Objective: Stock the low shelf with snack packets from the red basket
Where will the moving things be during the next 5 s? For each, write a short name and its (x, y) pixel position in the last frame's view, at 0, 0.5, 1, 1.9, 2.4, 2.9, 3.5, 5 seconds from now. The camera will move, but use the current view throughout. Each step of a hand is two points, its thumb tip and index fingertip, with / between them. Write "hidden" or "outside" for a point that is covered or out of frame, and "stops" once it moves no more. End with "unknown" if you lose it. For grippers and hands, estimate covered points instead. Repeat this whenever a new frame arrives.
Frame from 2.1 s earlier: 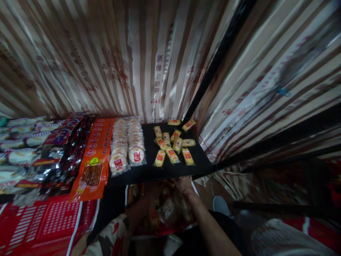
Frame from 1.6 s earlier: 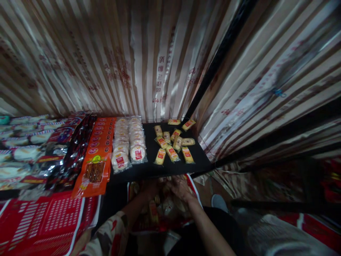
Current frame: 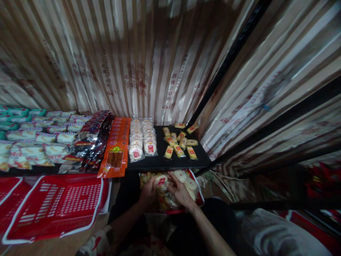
round white rice cracker packet: (161, 183) (155, 171) (154, 173) (157, 157) (159, 156) (157, 154) (152, 151) (152, 151)
left hand: (156, 181)/(160, 178) (152, 176)/(151, 172) (149, 177)/(149, 173) (164, 213)/(168, 210) unknown
right hand: (168, 184)/(166, 173) (159, 174)/(159, 176) (158, 177)/(166, 166) (155, 158)/(158, 154) (157, 157)/(159, 155) (155, 154)/(157, 152) (154, 152)/(158, 143) (172, 186)/(167, 181)

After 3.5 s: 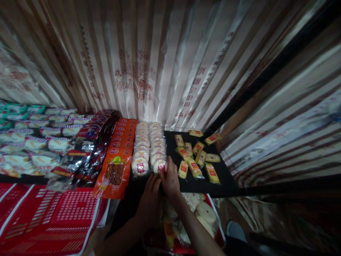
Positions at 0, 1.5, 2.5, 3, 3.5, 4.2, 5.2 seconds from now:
round white rice cracker packet: hidden hidden (167, 209) (150, 194) (143, 176) (142, 172) (142, 168)
left hand: (157, 194)/(162, 180) (171, 223)/(176, 207) (160, 212)/(158, 201) (140, 197)/(142, 184) (133, 178)/(132, 168) (134, 177)/(133, 165) (140, 178)/(143, 171)
right hand: (161, 169)/(168, 157) (183, 216)/(176, 206) (176, 201)/(175, 206) (157, 197)/(157, 190) (148, 179)/(149, 178) (148, 175)/(149, 174) (159, 174)/(160, 167)

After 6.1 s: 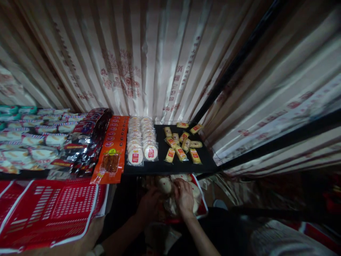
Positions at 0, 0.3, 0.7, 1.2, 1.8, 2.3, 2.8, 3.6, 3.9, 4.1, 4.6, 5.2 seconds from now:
round white rice cracker packet: hidden hidden (173, 189) (159, 186) (144, 184) (151, 168) (152, 159) (152, 157) (151, 156) stops
left hand: (156, 200)/(164, 196) (161, 208)/(170, 203) (160, 203)/(166, 194) (153, 193)/(152, 191) (138, 190)/(142, 187) (141, 172)/(146, 164) (149, 176)/(152, 169) (149, 173)/(152, 166) (148, 171)/(151, 163) (149, 170)/(151, 161) (158, 190)/(163, 185) (161, 197)/(163, 188)
right hand: (176, 186)/(175, 181) (182, 185)/(181, 180) (185, 188)/(181, 183) (166, 185)/(164, 182) (145, 187)/(140, 181) (154, 168)/(152, 166) (157, 158)/(156, 158) (153, 165)/(152, 157) (153, 162)/(152, 155) (153, 162)/(152, 154) (168, 185)/(164, 179) (171, 193)/(165, 184)

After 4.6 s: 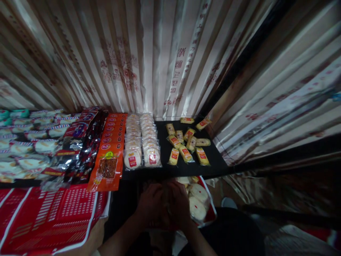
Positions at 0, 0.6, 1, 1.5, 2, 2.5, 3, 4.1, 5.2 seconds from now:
round white rice cracker packet: hidden hidden hidden (170, 195) (163, 196) (150, 177) (134, 166) (135, 158) (133, 161)
left hand: (160, 197)/(165, 192) (164, 203)/(166, 191) (163, 202)/(167, 189) (161, 199)/(160, 188) (154, 200)/(157, 187) (142, 181)/(139, 166) (134, 175)/(129, 163) (133, 167)/(131, 157) (174, 219)/(181, 213)
right hand: (171, 190)/(167, 184) (175, 197)/(168, 188) (177, 197)/(171, 192) (179, 195)/(176, 192) (170, 199)/(170, 192) (155, 175)/(157, 172) (139, 162)/(140, 160) (149, 160)/(148, 152) (192, 196)/(190, 189)

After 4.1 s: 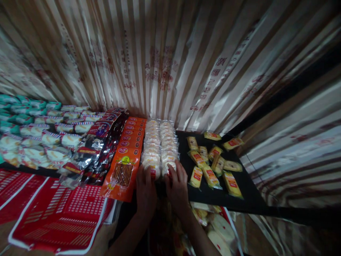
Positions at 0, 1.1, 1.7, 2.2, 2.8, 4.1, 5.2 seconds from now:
round white rice cracker packet: hidden hidden hidden (208, 250) (185, 228) (173, 181) (172, 180)
left hand: (150, 180)/(150, 168) outside/(202, 253) outside outside/(198, 240) (172, 225)/(175, 218) (167, 203)/(172, 190) (192, 255)/(201, 242)
right hand: (169, 176)/(168, 166) (216, 232)/(212, 222) (216, 217)/(211, 209) (221, 250)/(213, 238) (200, 234)/(199, 217) (180, 183)/(181, 176) (216, 232)/(217, 222)

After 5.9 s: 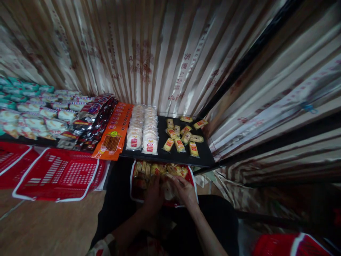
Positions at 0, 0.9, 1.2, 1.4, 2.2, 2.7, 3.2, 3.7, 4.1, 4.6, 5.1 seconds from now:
round white rice cracker packet: (168, 186) (155, 170) (148, 162) (142, 156) (135, 145) stops
round white rice cracker packet: hidden hidden hidden hidden hidden hidden (177, 185) (176, 187) (168, 180) (162, 178) (153, 161)
left hand: (161, 189)/(160, 175) (150, 173)/(150, 172) (144, 167)/(144, 168) (137, 166)/(135, 161) (133, 161)/(135, 148) (136, 160)/(135, 148) (157, 189)/(164, 183) (165, 200)/(173, 192) (161, 186)/(159, 173) (155, 179)/(154, 177) (145, 168)/(145, 162)
right hand: (173, 178)/(172, 177) (161, 170)/(160, 166) (151, 164)/(151, 160) (145, 156)/(146, 152) (138, 142)/(136, 135) (141, 149)/(137, 144) (176, 186)/(178, 181) (176, 191)/(178, 183) (172, 178)/(169, 177) (169, 171)/(165, 175) (157, 162)/(156, 161)

